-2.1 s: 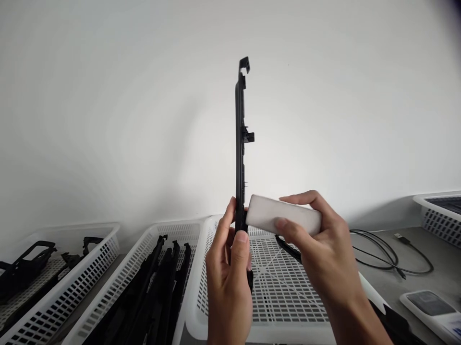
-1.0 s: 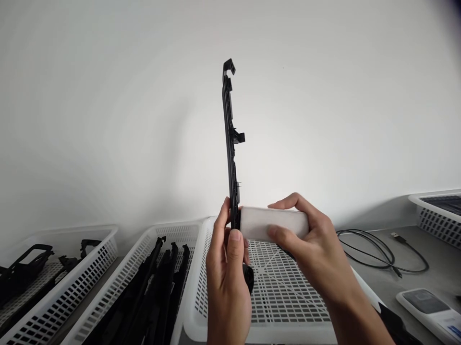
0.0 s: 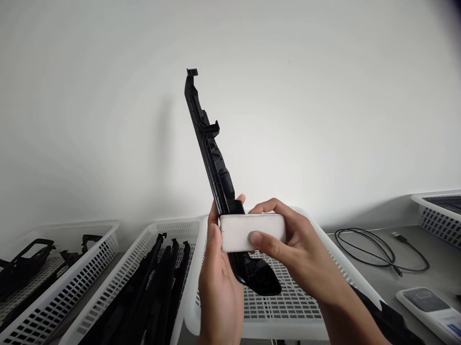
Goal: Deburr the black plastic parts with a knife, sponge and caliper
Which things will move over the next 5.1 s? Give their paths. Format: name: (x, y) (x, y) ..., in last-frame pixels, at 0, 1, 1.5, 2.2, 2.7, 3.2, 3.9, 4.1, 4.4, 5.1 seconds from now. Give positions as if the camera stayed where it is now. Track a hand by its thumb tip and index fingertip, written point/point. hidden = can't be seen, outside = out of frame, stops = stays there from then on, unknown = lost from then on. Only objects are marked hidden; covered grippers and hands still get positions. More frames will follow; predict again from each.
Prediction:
long black plastic part: (220, 179) (194, 172) (150, 185) (154, 198) (173, 181) (212, 174) (206, 168) (212, 158) (250, 154) (224, 199)
white and grey sanding sponge: (253, 232) (245, 255) (260, 238) (238, 260) (229, 258) (256, 224) (276, 211) (269, 209) (288, 197) (270, 219)
left hand: (212, 220)/(227, 203) (189, 221)/(217, 219) (148, 230)/(188, 225) (156, 227)/(187, 224) (173, 223)/(201, 219) (205, 220)/(235, 239) (212, 221)/(228, 210) (222, 222)/(231, 205) (247, 225)/(244, 202) (221, 220)/(244, 222)
right hand: (249, 236)/(251, 222) (247, 250)/(251, 232) (251, 239)/(255, 225) (242, 257)/(244, 266) (238, 243)/(256, 267) (254, 219)/(247, 240) (278, 203)/(279, 233) (279, 202)/(278, 230) (297, 195)/(285, 201) (275, 206)/(266, 223)

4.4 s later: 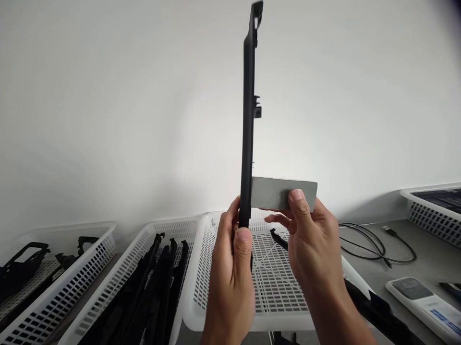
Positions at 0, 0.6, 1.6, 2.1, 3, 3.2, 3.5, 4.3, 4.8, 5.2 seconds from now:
long black plastic part: (247, 153) (221, 198) (232, 216) (243, 240) (238, 256) (238, 256) (239, 254) (243, 253) (238, 249) (243, 258)
white and grey sanding sponge: (284, 195) (267, 216) (282, 205) (260, 210) (265, 198) (253, 199) (250, 202) (252, 200) (264, 208) (273, 222)
left hand: (244, 222)/(242, 200) (219, 218)/(242, 220) (232, 218)/(254, 219) (261, 221)/(264, 220) (232, 217)/(246, 216) (231, 217)/(243, 215) (231, 216)/(239, 209) (227, 218)/(244, 220) (222, 215)/(239, 217) (234, 219)/(258, 272)
right hand: (292, 193)/(281, 199) (272, 204)/(263, 220) (283, 198)/(277, 222) (275, 199)/(274, 221) (266, 212)/(260, 202) (253, 210)/(252, 204) (248, 210)/(249, 206) (248, 212)/(248, 204) (268, 215)/(263, 197) (283, 224)/(271, 206)

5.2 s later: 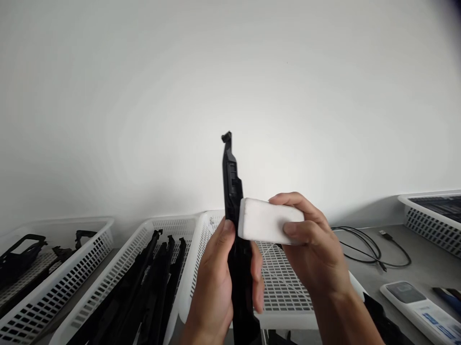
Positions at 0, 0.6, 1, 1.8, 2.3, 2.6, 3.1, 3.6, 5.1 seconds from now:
long black plastic part: (241, 256) (234, 253) (238, 260) (247, 247) (255, 244) (249, 272) (252, 252) (247, 249) (246, 282)
white and grey sanding sponge: (272, 221) (286, 202) (280, 201) (264, 215) (274, 200) (274, 205) (287, 196) (279, 199) (269, 210)
left hand: (233, 217)/(255, 270) (231, 215)/(246, 214) (234, 215)/(232, 199) (265, 229)/(261, 212) (268, 238)/(259, 211) (251, 224)/(244, 197) (266, 235)/(253, 199) (264, 233)/(247, 200) (257, 233)/(238, 197)
right hand: (281, 224)/(270, 206) (294, 204)/(285, 195) (280, 203)/(281, 190) (272, 210)/(271, 202) (280, 200)/(281, 189) (280, 202)/(281, 196) (295, 194)/(297, 189) (282, 209)/(294, 218) (277, 215)/(282, 217)

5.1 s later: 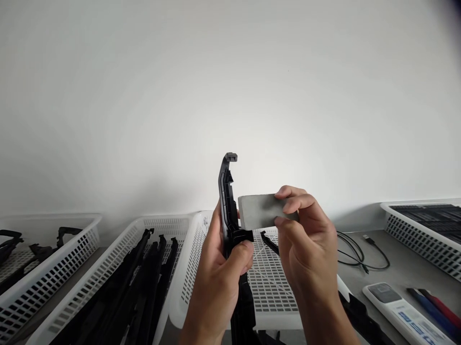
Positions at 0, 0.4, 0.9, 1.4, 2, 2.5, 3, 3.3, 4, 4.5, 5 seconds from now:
long black plastic part: (243, 282) (231, 267) (230, 264) (219, 258) (205, 258) (209, 248) (198, 247) (219, 200) (204, 200) (194, 196) (174, 198)
white and grey sanding sponge: (267, 211) (270, 209) (262, 216) (244, 230) (222, 234) (228, 264) (229, 266) (236, 222) (241, 217) (245, 216) (231, 238)
left hand: (255, 234)/(237, 197) (222, 220)/(208, 189) (218, 217)/(211, 193) (185, 211)/(202, 202) (163, 213)/(181, 203) (180, 208)/(196, 199) (155, 213)/(169, 199) (198, 211)/(221, 198) (201, 208)/(206, 191) (202, 211)/(193, 191) (177, 209)/(181, 192)
right hand: (275, 217)/(279, 218) (280, 217)/(284, 222) (274, 218)/(275, 225) (255, 232)/(257, 235) (234, 248)/(233, 239) (234, 244)/(241, 252) (227, 245)/(230, 253) (248, 208)/(231, 205) (251, 205)/(238, 205) (247, 213)/(248, 218) (241, 221)/(240, 228)

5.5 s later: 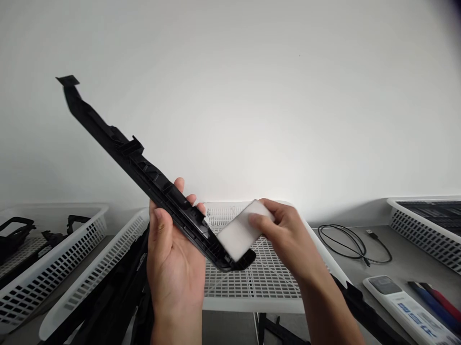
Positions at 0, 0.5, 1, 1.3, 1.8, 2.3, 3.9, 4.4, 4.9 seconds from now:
long black plastic part: (159, 189) (140, 208) (163, 213) (186, 195) (189, 189) (220, 193) hidden (244, 258) (249, 263)
white and grey sanding sponge: (245, 230) (262, 199) (253, 237) (235, 242) (253, 227) (256, 209) (272, 203) (286, 191) (290, 181)
left hand: (157, 202)/(166, 183) (132, 215)/(146, 198) (150, 209)/(158, 197) (178, 201)/(190, 190) (191, 197)/(197, 186) (215, 204)/(218, 193) unknown
right hand: (247, 215)/(250, 225) (271, 199)/(265, 203) (258, 238)/(265, 235) (248, 239)/(252, 238) (260, 225)/(264, 226) (262, 211)/(264, 216) (280, 203)/(281, 204) (291, 196)/(294, 196) (297, 190)/(299, 191)

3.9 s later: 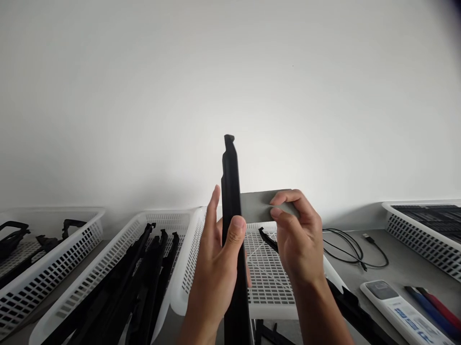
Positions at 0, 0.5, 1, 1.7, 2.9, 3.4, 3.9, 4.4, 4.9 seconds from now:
long black plastic part: hidden (237, 261) (242, 266) (181, 280) outside outside hidden hidden hidden
white and grey sanding sponge: (265, 206) (278, 195) (283, 185) (289, 211) outside stops
right hand: (273, 206)/(274, 208) (284, 200)/(286, 199) (290, 194)/(293, 194) (306, 241)/(295, 215) unknown

